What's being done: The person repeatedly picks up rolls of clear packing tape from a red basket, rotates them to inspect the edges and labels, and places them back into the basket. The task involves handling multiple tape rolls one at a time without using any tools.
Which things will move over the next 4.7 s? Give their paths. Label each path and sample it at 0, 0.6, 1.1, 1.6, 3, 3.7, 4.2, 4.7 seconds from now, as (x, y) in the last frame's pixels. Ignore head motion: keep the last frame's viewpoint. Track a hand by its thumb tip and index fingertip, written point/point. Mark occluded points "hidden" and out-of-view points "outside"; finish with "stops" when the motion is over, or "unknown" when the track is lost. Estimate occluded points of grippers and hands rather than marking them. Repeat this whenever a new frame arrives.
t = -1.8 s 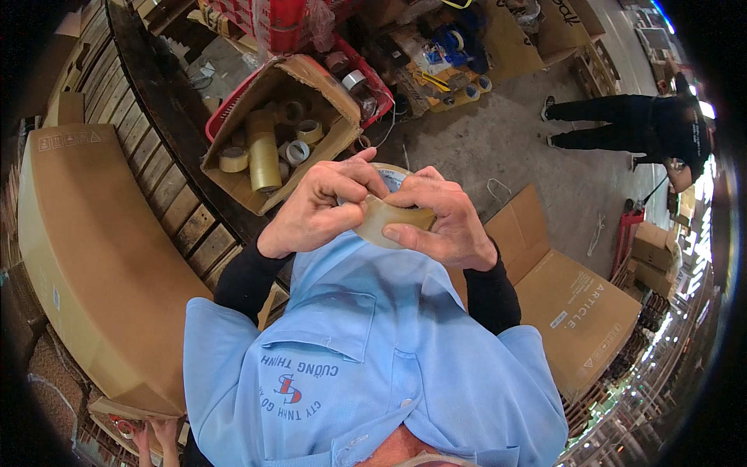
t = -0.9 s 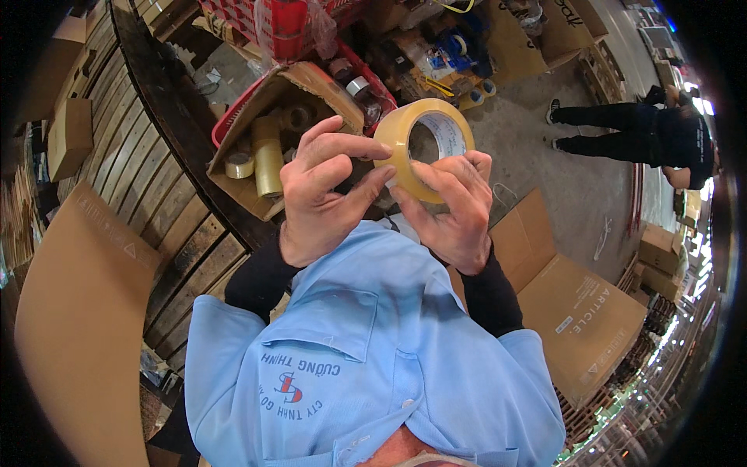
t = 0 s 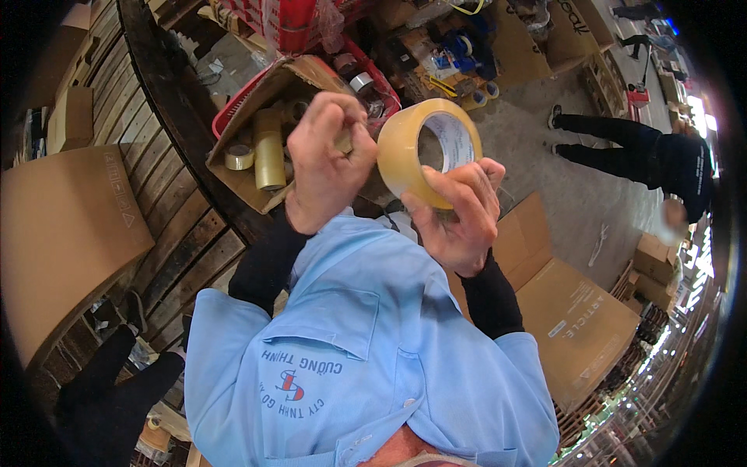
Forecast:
clear packing tape roll: (430, 153) (427, 147) (399, 181) (386, 165) (258, 113) (232, 132) stops
clear packing tape roll: (315, 130) (315, 130) (315, 130) (315, 130) (315, 130) (312, 127) (318, 133) (301, 139)
left hand: (369, 131)/(359, 132) (389, 150)/(384, 129) (347, 125)/(319, 151) (375, 215)/(347, 158) (256, 121)/(250, 132) (310, 124)/(308, 121) (315, 127)/(307, 121) (251, 132)/(256, 122)
right hand: (405, 195)/(421, 172) (414, 189)/(432, 166) (462, 197)/(446, 170) (459, 157)/(433, 157) (396, 143)/(396, 144) (392, 162)/(391, 164) (401, 185)/(401, 186) (328, 129)/(331, 129)

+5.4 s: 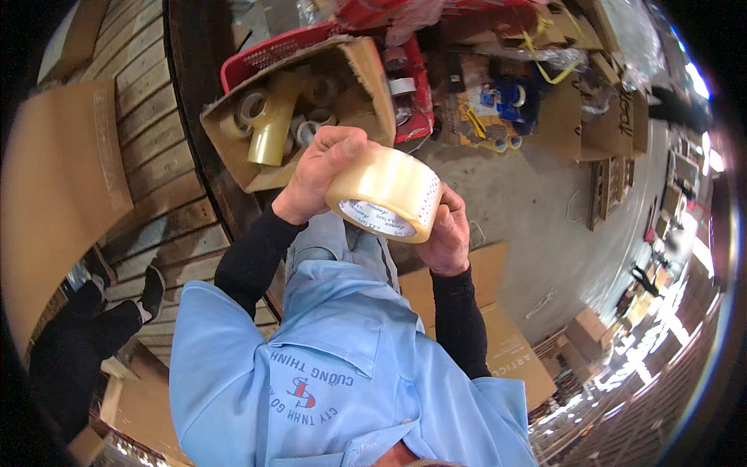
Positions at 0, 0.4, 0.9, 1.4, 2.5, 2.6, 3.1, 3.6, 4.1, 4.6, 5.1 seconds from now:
clear packing tape roll: (384, 194) (414, 237) (471, 241) (423, 300) (410, 325) (413, 326) (425, 325) (438, 314) (441, 318) (449, 331) (504, 305)
left hand: (346, 141)/(367, 143) (415, 172)/(443, 175) (445, 313)/(486, 245) (358, 318)/(442, 276) (357, 327)/(460, 327) (360, 330)/(461, 333) (404, 330)/(456, 310) (429, 327)/(434, 316) (420, 328)/(409, 322) (426, 333)/(426, 332) (460, 314)/(432, 312)
right hand: (444, 212)/(414, 188) (466, 288)/(453, 252) (455, 324)/(498, 300) (481, 350)/(471, 315) (443, 366)/(433, 332) (446, 365)/(435, 326) (433, 361)/(443, 323) (431, 345)/(446, 323) (428, 344)/(448, 326) (429, 352)/(454, 342) (455, 317)/(480, 334)

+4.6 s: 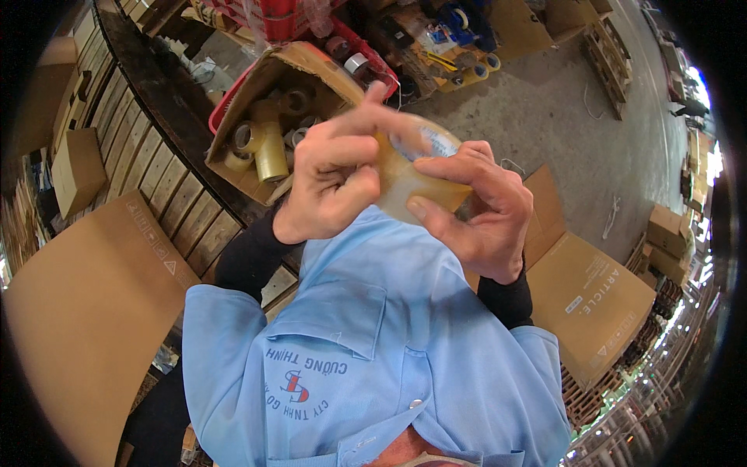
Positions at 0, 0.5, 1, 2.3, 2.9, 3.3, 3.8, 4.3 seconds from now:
clear packing tape roll: (418, 167) (447, 108) (442, 93) (365, 70) (353, 82) (271, 125) (236, 159) (205, 128)
left hand: (382, 169)/(380, 167) (411, 141)/(375, 147) (404, 123)/(379, 128) (319, 48)/(293, 66) (340, 113)/(314, 74) (262, 136)/(260, 135) (233, 167)/(228, 174) (258, 133)/(244, 129)
right hand: (418, 205)/(423, 169) (419, 155)/(432, 137) (418, 137)/(427, 122) (476, 89)/(438, 81) (414, 103)/(398, 92) (344, 137)/(342, 136) (379, 136)/(377, 137) (402, 157)/(401, 159)

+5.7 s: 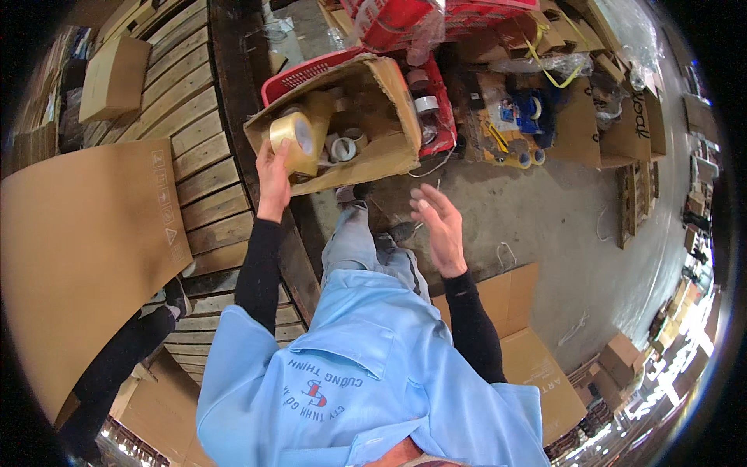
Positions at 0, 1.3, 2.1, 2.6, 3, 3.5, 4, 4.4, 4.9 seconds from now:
clear packing tape roll: (292, 135) (280, 145) stops
clear packing tape roll: (340, 105) (365, 136) (455, 203) (348, 158) (304, 128) (326, 145) (334, 143) (340, 140) hidden
clear packing tape roll: hidden hidden hidden hidden hidden hidden hidden (339, 109) (348, 129)
left hand: (281, 142)/(286, 134) (357, 139)/(353, 131) (392, 143)/(448, 154) (344, 147)/(335, 141) (313, 152)/(316, 141) (350, 159)/(348, 156) (356, 109)/(350, 103) (349, 131)/(349, 119) (330, 151)/(333, 125)
right hand: (420, 204)/(421, 187) (440, 250)/(439, 246) (479, 260)/(517, 211) (444, 243)/(451, 224) (437, 232)/(441, 217) (426, 218)/(429, 212) (427, 239)/(429, 236) (424, 242)/(426, 238) (420, 200)/(426, 183)

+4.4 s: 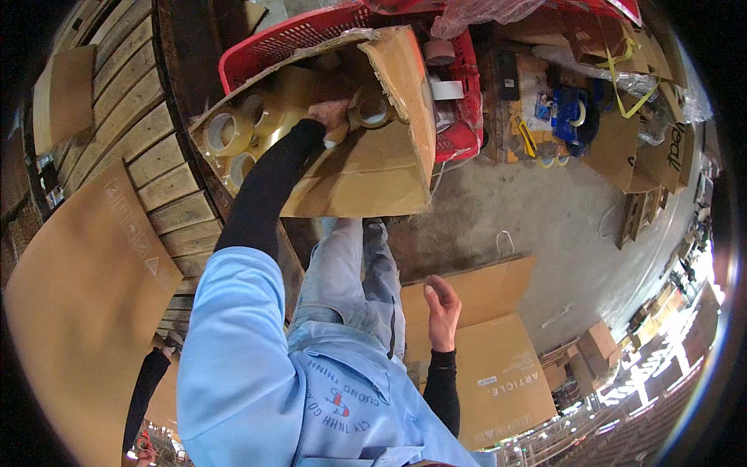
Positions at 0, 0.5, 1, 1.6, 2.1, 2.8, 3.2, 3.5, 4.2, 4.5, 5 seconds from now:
clear packing tape roll: (335, 91) (345, 187) (393, 377) (434, 465) outside outside outside outside outside outside outside
left hand: (347, 122)/(347, 104) (318, 229)/(321, 174) (344, 378)/(384, 293) outside outside outside/(463, 455) outside outside outside outside outside
right hand: (428, 289)/(430, 279) (434, 282)/(444, 248) (430, 430)/(446, 392) (409, 465)/(422, 455) outside/(443, 454) outside outside/(490, 462) outside/(496, 458) outside outside outside/(457, 466)

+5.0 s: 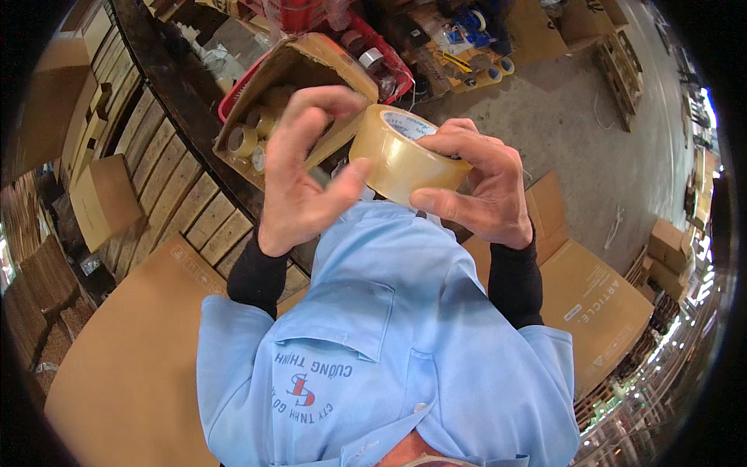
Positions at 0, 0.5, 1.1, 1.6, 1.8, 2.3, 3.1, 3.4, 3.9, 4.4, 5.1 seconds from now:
clear packing tape roll: (407, 156) (410, 166) (399, 169) (396, 160) (395, 157) (388, 147) (387, 128) (376, 106) (376, 94) (372, 82) (391, 30)
left hand: (361, 163)/(353, 125) (382, 184)/(379, 165) (362, 181)/(360, 176) (365, 179)/(353, 164) (361, 172)/(353, 165) (353, 160)/(349, 162) (342, 151)/(340, 143) (342, 140)/(338, 122) (335, 125)/(322, 111) (326, 109)/(316, 99) (365, 78)/(317, 60)
right hand: (416, 200)/(417, 153) (418, 207)/(409, 166) (407, 212)/(400, 169) (403, 210)/(398, 169) (401, 204)/(394, 161) (391, 194)/(387, 151) (394, 178)/(392, 137) (379, 167)/(382, 124) (378, 154)/(384, 112) (374, 140)/(381, 101) (371, 92)/(394, 53)

